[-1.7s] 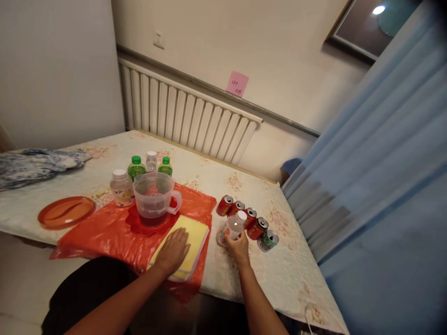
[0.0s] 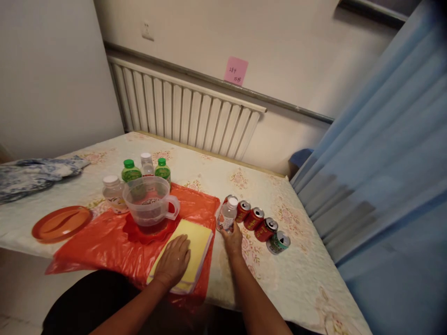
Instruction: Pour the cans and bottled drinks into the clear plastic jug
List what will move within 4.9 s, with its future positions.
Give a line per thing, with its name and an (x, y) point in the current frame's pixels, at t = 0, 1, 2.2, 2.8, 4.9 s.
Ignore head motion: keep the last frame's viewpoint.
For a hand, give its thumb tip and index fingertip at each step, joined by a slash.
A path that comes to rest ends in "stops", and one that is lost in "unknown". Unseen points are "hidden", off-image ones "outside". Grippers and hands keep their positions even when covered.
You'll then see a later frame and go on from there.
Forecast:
left hand: (188, 250)/(191, 242) (188, 250)/(190, 242) (185, 252)/(189, 244) (161, 261)/(166, 252) (124, 203)/(97, 195)

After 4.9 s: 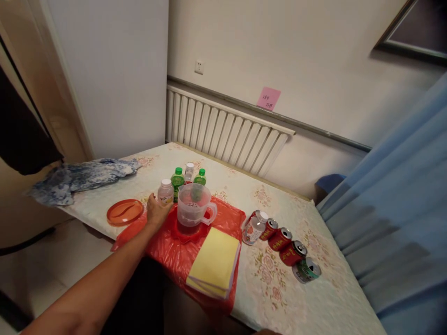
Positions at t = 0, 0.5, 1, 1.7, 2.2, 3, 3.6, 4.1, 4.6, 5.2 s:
clear bottle with yellow and white label: (166, 194) (164, 192) (149, 203) (216, 266) (219, 267) (197, 263) (198, 264) (199, 265) (205, 259) (218, 257)
white bottle cap: (166, 182) (164, 181) (145, 188) (226, 259) (230, 263) (230, 238) (227, 239) stops
clear plastic jug: (193, 207) (193, 207) (193, 207) (193, 207) (193, 207) (193, 207) (193, 206) (197, 203) (242, 224) (281, 278)
left hand: (173, 202)/(155, 192) (172, 196)/(159, 192) (158, 208)/(143, 200) (216, 275)/(214, 249) (221, 275)/(216, 251) (202, 275)/(192, 252) (200, 276)/(195, 252) (199, 280)/(195, 253) (204, 277)/(199, 249) (218, 274)/(213, 248)

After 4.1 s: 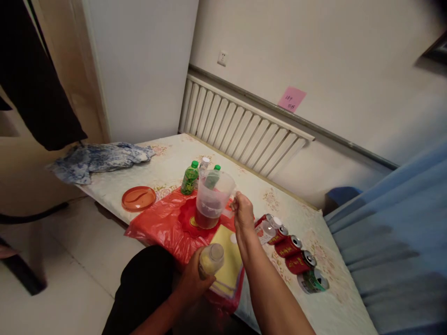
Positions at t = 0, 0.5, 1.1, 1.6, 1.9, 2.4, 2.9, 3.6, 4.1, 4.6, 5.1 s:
clear bottle with yellow and white label: (210, 261) (216, 255) (229, 255) (231, 257) (231, 256) (232, 258) (234, 258) (236, 259) stops
clear plastic jug: (213, 198) (265, 228) (304, 289) (303, 293) (303, 297) (299, 294) (300, 292) (296, 286) stops
left hand: (209, 275)/(206, 247) (215, 273)/(211, 244) (229, 272)/(225, 246) (229, 273)/(226, 246) (229, 273)/(227, 246) (230, 274)/(227, 247) (230, 274)/(229, 247) stops
right hand: (238, 193)/(237, 203) (305, 211)/(308, 233) (343, 267)/(352, 296) (340, 272)/(347, 299) (339, 274)/(343, 298) (339, 270)/(338, 296) (333, 265)/(332, 286) (321, 256)/(320, 274) (317, 253)/(317, 272) stops

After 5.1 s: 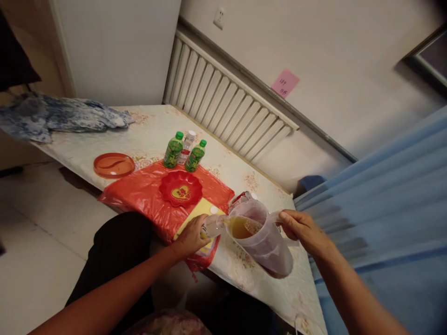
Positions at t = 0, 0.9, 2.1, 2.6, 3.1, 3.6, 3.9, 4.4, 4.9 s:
clear bottle with yellow and white label: (212, 227) (213, 226) (212, 226) (212, 226) (209, 223) (198, 232) (192, 237) stops
clear plastic jug: (261, 238) (259, 237) (258, 237) (257, 237) (250, 233) (230, 189) (201, 175) (190, 175) (191, 174)
left hand: (207, 238)/(210, 217) (206, 238)/(209, 217) (206, 238)/(209, 218) (206, 237)/(209, 217) (205, 236)/(206, 214) (195, 245)/(197, 221) (192, 252)/(193, 227) (188, 251)/(190, 226) (194, 249)/(194, 225)
right hand: (279, 212)/(277, 228) (277, 212)/(276, 227) (275, 211)/(275, 227) (277, 212)/(276, 227) (280, 216)/(282, 234) (255, 180)/(256, 190) (228, 174)/(227, 180) (213, 176)/(209, 182) (212, 211)/(214, 202)

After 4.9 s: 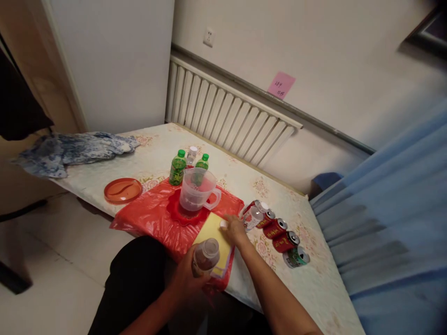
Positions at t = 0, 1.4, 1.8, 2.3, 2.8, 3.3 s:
clear bottle with yellow and white label: (205, 257) (227, 244) (228, 245) (228, 242) (227, 241) (246, 249)
white bottle cap: (223, 224) (237, 235) (236, 236) (234, 230) (233, 229) (252, 235)
left hand: (207, 274)/(205, 246) (227, 256)/(227, 237) (227, 255)/(226, 235) (230, 256)/(225, 232) (227, 256)/(222, 235) (246, 266)/(243, 242)
right hand: (223, 226)/(223, 216) (241, 242)/(231, 233) (238, 241)/(230, 230) (225, 256)/(231, 232) (222, 258)/(227, 239) (238, 261)/(246, 245)

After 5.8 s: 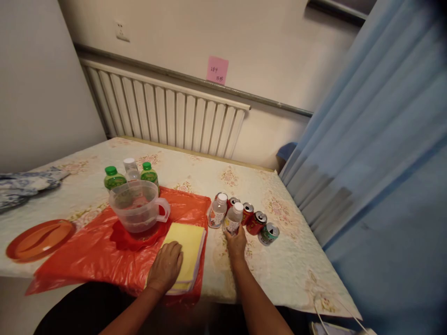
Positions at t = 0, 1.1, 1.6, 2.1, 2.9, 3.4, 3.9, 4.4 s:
clear bottle with yellow and white label: hidden (233, 218) (233, 217) (230, 218) (160, 222) stops
white bottle cap: hidden (238, 205) (238, 205) (238, 205) (229, 206) stops
green bottle with green cap: (149, 179) (149, 179) (149, 179) (149, 179) (149, 179) (149, 179) (160, 181) (189, 208)
left hand: (181, 252)/(183, 248) (181, 252)/(182, 249) (181, 253)/(182, 248) (180, 253)/(182, 249) (178, 250)/(181, 249) (175, 253)/(178, 253) (173, 252)/(177, 252) (179, 249)/(174, 224)

